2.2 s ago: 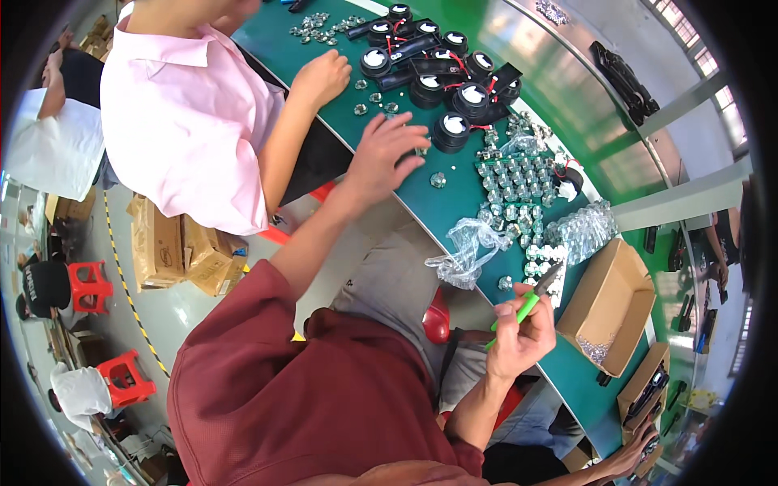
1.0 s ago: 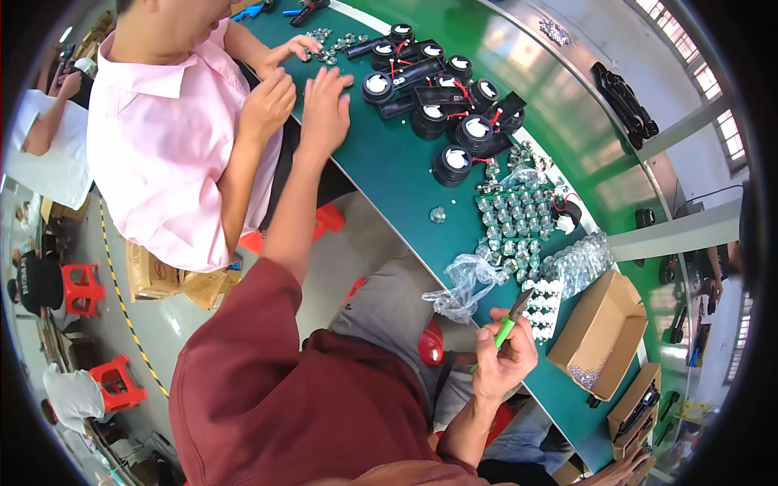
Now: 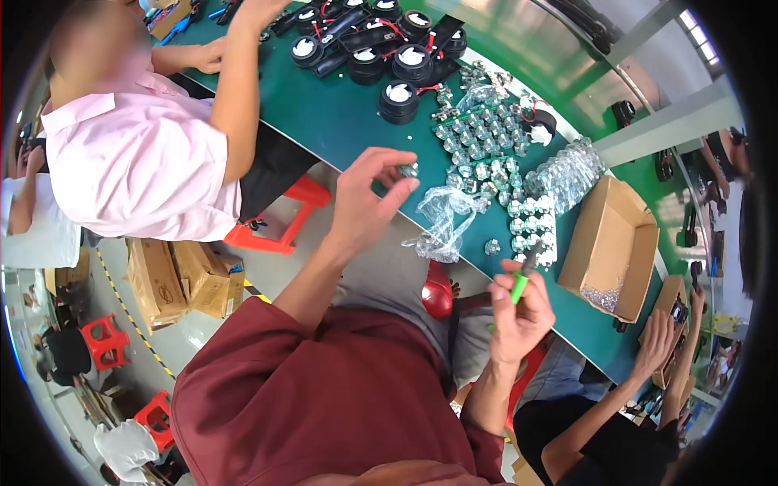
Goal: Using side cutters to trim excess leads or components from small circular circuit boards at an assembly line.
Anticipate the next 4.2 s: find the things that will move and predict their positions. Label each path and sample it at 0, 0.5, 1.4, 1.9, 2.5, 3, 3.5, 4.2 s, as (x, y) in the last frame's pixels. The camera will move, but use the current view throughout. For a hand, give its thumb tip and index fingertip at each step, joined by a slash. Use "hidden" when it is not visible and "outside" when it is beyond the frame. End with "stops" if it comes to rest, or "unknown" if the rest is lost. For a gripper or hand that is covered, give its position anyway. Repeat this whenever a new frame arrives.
green-handled side cutters: (523, 278) (510, 284) (512, 304) (518, 304) (521, 278) (550, 260) (478, 298) (473, 307)
small round circuit board: (408, 170) (483, 286) (487, 290) (492, 306) (461, 278) (419, 219) (439, 269) (447, 282)
left hand: (412, 187)/(410, 160) (464, 293)/(484, 265) (469, 278)/(483, 270) (474, 305)/(480, 293) (451, 287)/(469, 265) (417, 231)/(419, 205) (426, 282)/(438, 243) (433, 286)/(458, 252)
right hand: (496, 289)/(498, 278) (482, 296)/(488, 285) (484, 311)/(489, 301) (489, 306)/(500, 298) (498, 284)/(506, 282) (533, 258)/(542, 242) (479, 312)/(485, 298) (480, 327)/(485, 309)

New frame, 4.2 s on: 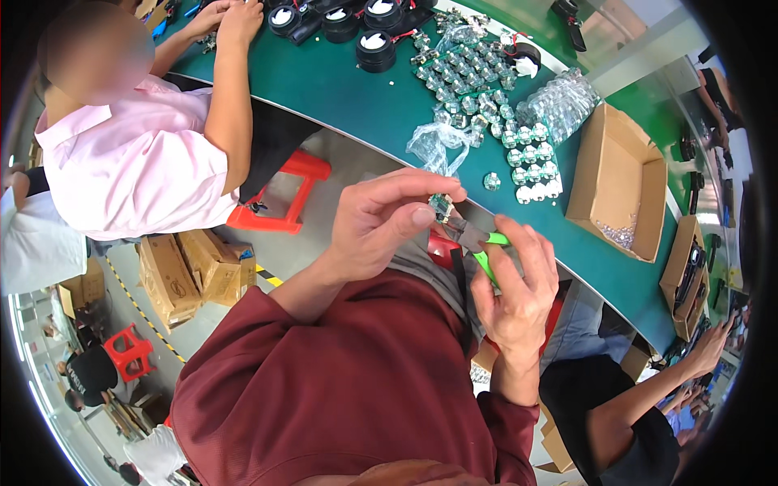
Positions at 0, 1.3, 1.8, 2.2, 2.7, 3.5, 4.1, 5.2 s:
green-handled side cutters: (479, 245) (480, 247) (478, 245) (473, 248) (470, 247) (469, 248) (465, 248) (458, 249)
small round circuit board: (440, 205) (435, 217) (437, 213) (432, 215) (426, 213) (421, 215) (418, 217) (413, 217)
left hand: (427, 213)/(451, 180) (426, 221)/(454, 192) (428, 214)/(458, 186) (424, 217)/(459, 189) (420, 218)/(455, 195) (420, 222)/(447, 193) (416, 228)/(439, 198) (419, 231)/(428, 201)
right hand: (489, 267)/(492, 245) (496, 277)/(498, 252) (493, 271)/(496, 249) (488, 271)/(489, 254) (478, 264)/(482, 253) (475, 268)/(479, 251) (480, 272)/(476, 252) (473, 273)/(470, 255)

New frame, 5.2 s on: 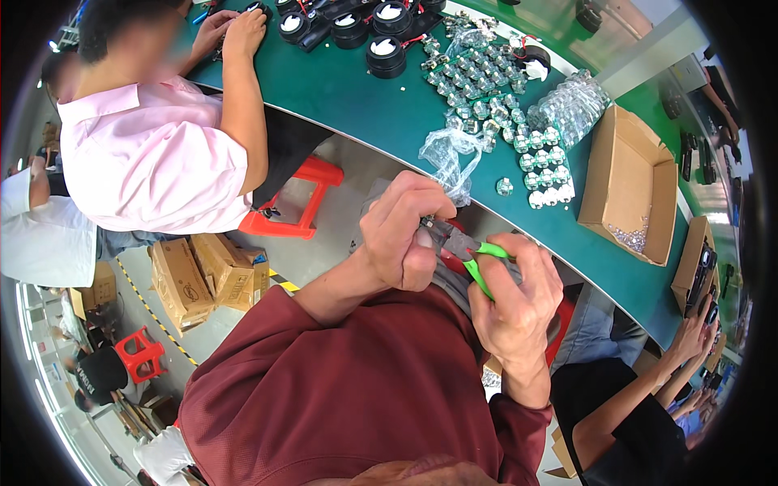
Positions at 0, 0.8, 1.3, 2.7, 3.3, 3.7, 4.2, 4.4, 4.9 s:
green-handled side cutters: (472, 254) (471, 253) (471, 253) (446, 202) (437, 219) (444, 222) (453, 218) (453, 219) (447, 222)
small round circuit board: (427, 222) (424, 222) (424, 221) hidden (384, 201) stops
left hand: (433, 237)/(441, 206) (433, 243)/(439, 203) (433, 242)/(439, 202) (394, 195)/(391, 172) (385, 213)/(392, 184) (382, 218)/(390, 178) (387, 215)/(381, 175) stops

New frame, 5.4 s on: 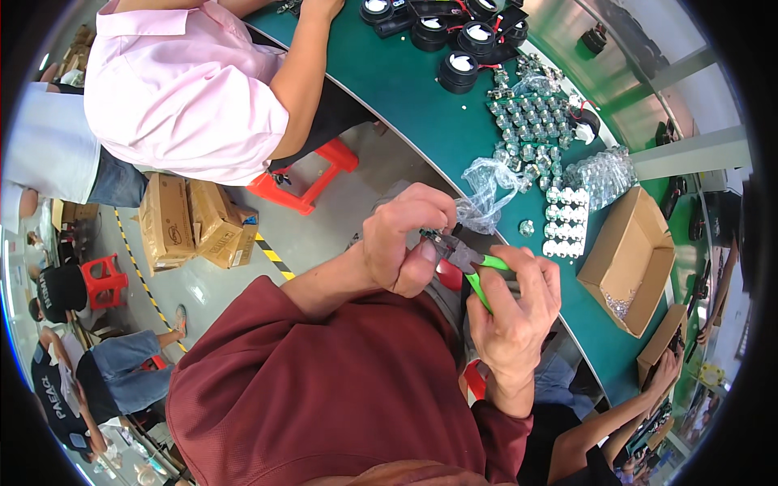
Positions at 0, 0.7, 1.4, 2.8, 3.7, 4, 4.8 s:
green-handled side cutters: (475, 266) (474, 269) (555, 266) (539, 271) (651, 113) (558, 256) (416, 294)
small round circuit board: (429, 234) (426, 238) (417, 178) (432, 192) (373, 67) (368, 66) (368, 57)
left hand: (424, 241)/(436, 216) (422, 238)/(440, 221) (404, 193)/(438, 143) (431, 202)/(441, 179) (384, 67)/(382, 57) (374, 69)/(371, 56) (495, 182)/(505, 178)
right hand: (482, 290)/(484, 271) (483, 293)/(485, 274) (543, 281)/(547, 259) (527, 285)/(527, 269) (647, 140)/(648, 117) (547, 274)/(542, 245) (414, 313)/(412, 302)

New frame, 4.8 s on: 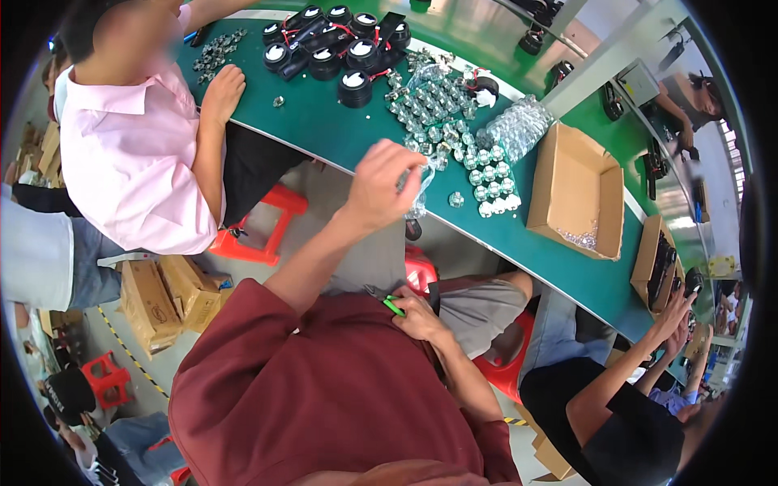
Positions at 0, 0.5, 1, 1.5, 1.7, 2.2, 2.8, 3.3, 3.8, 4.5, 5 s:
green-handled side cutters: (389, 301) (410, 305) (473, 288) hidden hidden hidden (468, 258) (453, 255) (455, 257) (471, 262) (475, 263)
small round circuit board: (456, 199) (457, 206) (458, 213) (460, 222) (453, 223) (462, 242) (411, 213) (413, 228) (414, 229) (428, 255) (437, 252)
left hand: (412, 171)/(418, 163) (458, 207)/(455, 192) (467, 224)/(468, 213) (457, 234)/(460, 221) (451, 233)/(453, 216) (453, 247)/(456, 235) (411, 231)/(408, 201) (408, 244)/(408, 213) (411, 249)/(412, 217) (430, 276)/(424, 238) (430, 263)/(438, 243)
right hand: (394, 319)/(389, 310) (409, 326)/(405, 308) (459, 294)/(456, 266) (474, 236)/(484, 218) (462, 236)/(467, 218) (466, 237)/(469, 219) (451, 264)/(455, 251) (451, 273)/(454, 254) (456, 272)/(463, 256) (438, 266)/(445, 246) (441, 268)/(447, 253)

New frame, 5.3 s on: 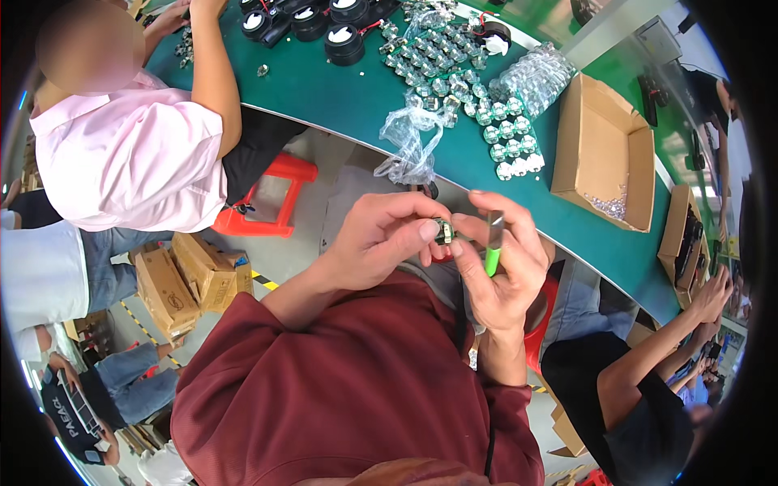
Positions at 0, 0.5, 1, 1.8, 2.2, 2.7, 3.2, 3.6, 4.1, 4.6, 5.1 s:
green-handled side cutters: (494, 249) (523, 229) (507, 235) (467, 237) (467, 235) (484, 235) (455, 234) stops
small round circuit board: (444, 232) (468, 213) (448, 192) (411, 200) (412, 198) (401, 193) (392, 189) (406, 196) (407, 201) stops
left hand: (431, 227)/(449, 225) (461, 229)/(479, 194) (444, 204)/(450, 170) (402, 219)/(405, 178) (402, 217)/(408, 181) (386, 210)/(405, 191) (383, 211)/(383, 170) (391, 221)/(394, 183) (398, 224)/(399, 186) stops
right hand: (458, 244)/(472, 231) (477, 227)/(483, 217) (473, 238)/(475, 218) (467, 252)/(477, 236) (471, 251)/(478, 234) (472, 245)/(480, 234) (448, 247)/(454, 234) (457, 250)/(465, 233) (459, 259)/(464, 236) (459, 260)/(463, 237) (454, 256)/(467, 241)

